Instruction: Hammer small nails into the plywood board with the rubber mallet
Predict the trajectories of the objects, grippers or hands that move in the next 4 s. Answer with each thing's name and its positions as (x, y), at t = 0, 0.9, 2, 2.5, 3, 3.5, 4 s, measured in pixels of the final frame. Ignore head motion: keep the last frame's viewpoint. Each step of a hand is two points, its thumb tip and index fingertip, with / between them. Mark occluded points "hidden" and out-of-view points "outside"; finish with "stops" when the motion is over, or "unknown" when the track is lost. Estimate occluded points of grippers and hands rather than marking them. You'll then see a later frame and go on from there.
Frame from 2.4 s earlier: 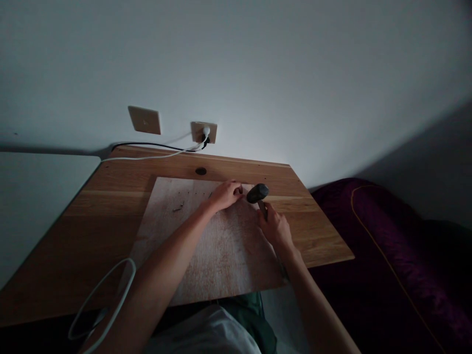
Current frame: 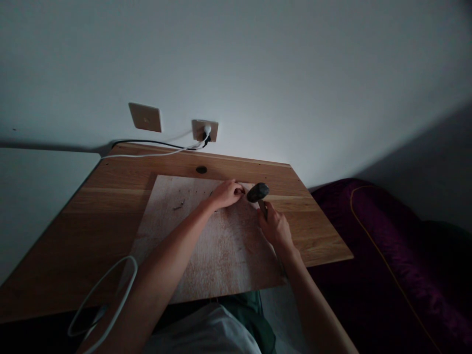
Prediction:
rubber mallet with black head and pale handle: (264, 209) (264, 209) (258, 215) (257, 222) (258, 222) (260, 221) (258, 218)
small metal nail: hidden hidden hidden hidden (212, 193) (222, 191) (233, 189)
left hand: (239, 194)/(244, 194) (241, 195)/(242, 195) (236, 169)/(236, 179) (234, 171)/(229, 177) (208, 193)/(212, 190) (216, 192)/(221, 193) (230, 192)/(233, 193)
right hand: (261, 211)/(260, 207) (261, 212)/(259, 209) (246, 194)/(247, 198) (247, 205)/(251, 211) (249, 205)/(250, 212) (252, 204)/(253, 209) (249, 199)/(250, 204)

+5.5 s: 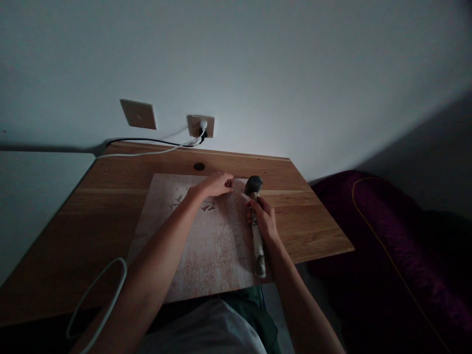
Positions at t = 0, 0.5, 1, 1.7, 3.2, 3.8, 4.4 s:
right hand: (249, 197)/(249, 205) (249, 198)/(250, 205) (249, 197)/(249, 205) (250, 197)/(249, 205) (249, 198)/(249, 205) (251, 196)/(248, 197) (247, 191)/(245, 195)

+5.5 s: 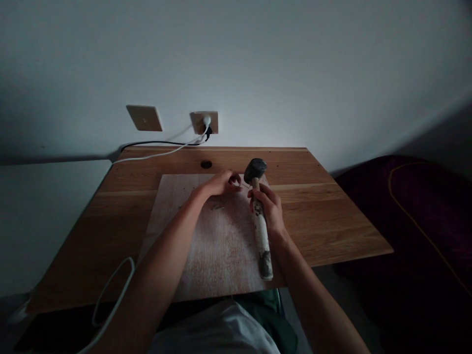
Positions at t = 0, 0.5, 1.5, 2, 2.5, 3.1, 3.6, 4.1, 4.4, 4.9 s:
left hand: (241, 190)/(239, 185) (241, 187)/(237, 187) (242, 190)/(238, 186) (241, 187)/(238, 188) (241, 192)/(238, 186) (242, 189)/(238, 187) (241, 189)/(239, 188) (240, 191)/(238, 185) (230, 177)/(235, 172) (218, 188)/(223, 185)

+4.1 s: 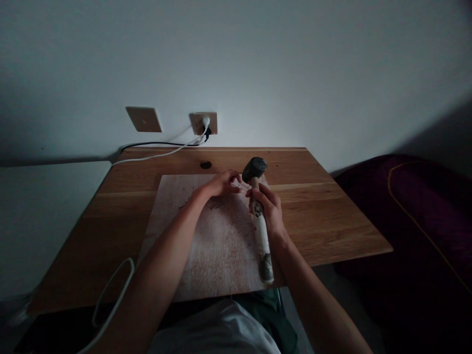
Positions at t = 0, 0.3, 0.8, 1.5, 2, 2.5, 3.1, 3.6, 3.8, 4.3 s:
rubber mallet with black head and pale handle: (258, 207) (253, 211) (257, 208) (255, 209) (254, 213) (254, 219) (258, 215) (258, 209) stops
left hand: (240, 191)/(238, 185) (229, 177)/(234, 172) (218, 188)/(223, 185) (213, 197)/(220, 192) (213, 194)/(224, 190) (216, 194)/(225, 189) (217, 193)/(222, 192) (219, 189)/(225, 187) (225, 187)/(232, 184) (228, 188)/(231, 185)
right hand: (252, 189)/(248, 196) (246, 191)/(243, 199) (250, 189)/(247, 197) (248, 190)/(245, 198) (245, 193)/(244, 201) (240, 199)/(241, 205) (245, 196)/(245, 203) (249, 193)/(250, 196) (250, 194)/(250, 193) (249, 197)/(246, 192)

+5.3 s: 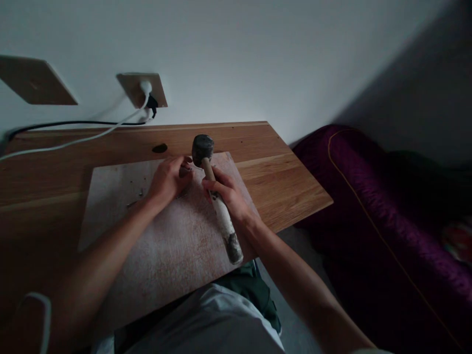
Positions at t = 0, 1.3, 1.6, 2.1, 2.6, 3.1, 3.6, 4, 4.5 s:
rubber mallet with black head and pale handle: (215, 192) (209, 192) (205, 197) (208, 195) (205, 197) stops
right hand: (202, 183)/(201, 178) (197, 183)/(193, 173) (191, 187)/(189, 181) (193, 186)/(193, 184) (193, 187)/(191, 180) (194, 186)/(193, 184) (194, 186)/(195, 186) (195, 186)/(194, 185) (192, 189)/(193, 187)

